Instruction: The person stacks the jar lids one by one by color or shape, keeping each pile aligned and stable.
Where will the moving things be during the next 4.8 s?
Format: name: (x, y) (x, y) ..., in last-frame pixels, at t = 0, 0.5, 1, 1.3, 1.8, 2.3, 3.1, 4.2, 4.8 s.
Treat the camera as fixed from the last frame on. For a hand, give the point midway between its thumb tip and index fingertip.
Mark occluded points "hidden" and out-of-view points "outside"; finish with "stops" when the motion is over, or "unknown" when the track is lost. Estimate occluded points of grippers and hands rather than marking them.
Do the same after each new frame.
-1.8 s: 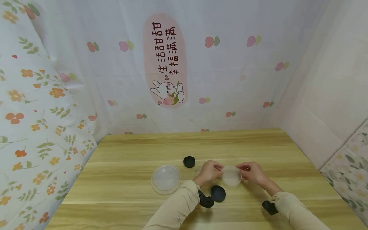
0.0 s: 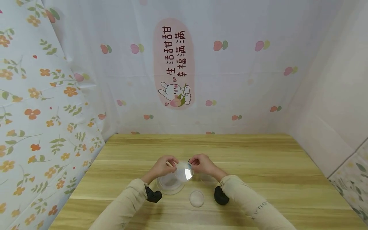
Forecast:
large clear plastic lid: (183, 171) (174, 174) (170, 175) stops
left hand: (179, 167) (170, 170) (164, 171) (164, 172) (165, 175) (165, 175) (166, 173) (199, 171) (204, 176)
right hand: (192, 166) (184, 168) (178, 168) (178, 169) (178, 171) (178, 171) (187, 168) (218, 169) (219, 174)

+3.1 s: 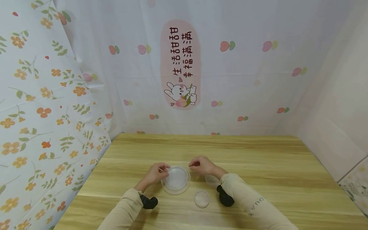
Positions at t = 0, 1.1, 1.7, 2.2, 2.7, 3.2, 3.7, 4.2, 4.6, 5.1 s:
medium clear plastic lid: (212, 180) (212, 180) (215, 178) (215, 177) (215, 178) (216, 177) (213, 171) (205, 168) (195, 166) (185, 166)
left hand: (171, 173) (204, 171) (209, 177) (210, 178) (210, 179) (211, 176) (208, 169) (199, 165) (190, 162) (180, 163)
right hand: (192, 168) (224, 170) (224, 175) (224, 175) (224, 176) (225, 172) (223, 167) (214, 164) (205, 162) (195, 162)

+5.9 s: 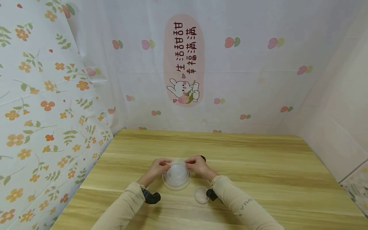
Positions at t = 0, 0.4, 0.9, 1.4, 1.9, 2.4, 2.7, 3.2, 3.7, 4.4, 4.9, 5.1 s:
small clear plastic lid: (202, 195) (202, 195) (202, 195) (202, 195) (202, 195) (202, 195) (202, 195) (202, 195) (202, 195) (204, 194) (206, 187) (207, 185)
left hand: (173, 165) (171, 168) (172, 168) (172, 168) (172, 168) (174, 164) (182, 164) (200, 175) (203, 186) (202, 188) (203, 184) (204, 182)
right hand: (187, 165) (186, 167) (186, 168) (186, 168) (187, 168) (194, 168) (201, 172) (207, 179) (209, 187) (209, 188) (210, 182) (211, 179)

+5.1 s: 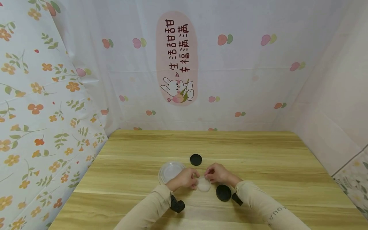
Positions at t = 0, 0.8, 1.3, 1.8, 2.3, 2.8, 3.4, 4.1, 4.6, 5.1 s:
small clear plastic lid: (204, 184) (207, 176) (207, 175) (208, 175) (206, 170) (197, 167) (181, 165) (173, 167) stops
left hand: (200, 181) (205, 174) (205, 173) (207, 170) (204, 166) (195, 163) (179, 161) (171, 163) (170, 166) (170, 167)
right hand: (207, 178) (212, 172) (212, 171) (214, 171) (212, 166) (203, 163) (188, 161) (179, 162) (178, 165) (178, 166)

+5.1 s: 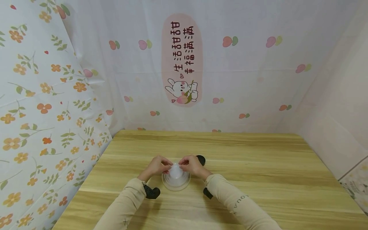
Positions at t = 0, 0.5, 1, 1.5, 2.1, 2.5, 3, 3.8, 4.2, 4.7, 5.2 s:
black jar lid: (227, 195) (227, 195) (227, 195) (227, 195) (227, 195) (227, 195) (227, 195) (226, 192) (224, 188) (222, 183) (220, 178)
left hand: (174, 167) (173, 165) (181, 162) (196, 167) (218, 176) (222, 186) (222, 189) (222, 189) (221, 186) (219, 181) (218, 177)
right hand: (181, 167) (183, 164) (194, 159) (212, 161) (226, 173) (229, 180) (230, 187) (230, 187) (229, 184) (227, 180) (225, 174)

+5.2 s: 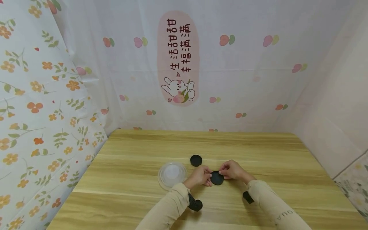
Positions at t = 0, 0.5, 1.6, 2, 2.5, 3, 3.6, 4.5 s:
black jar lid: (217, 178) (216, 177) (201, 157) (196, 156) (196, 158) stops
left hand: (214, 176) (214, 176) (199, 155) (194, 155) stops
right hand: (222, 174) (221, 173) (209, 154) (204, 154) (203, 156) stops

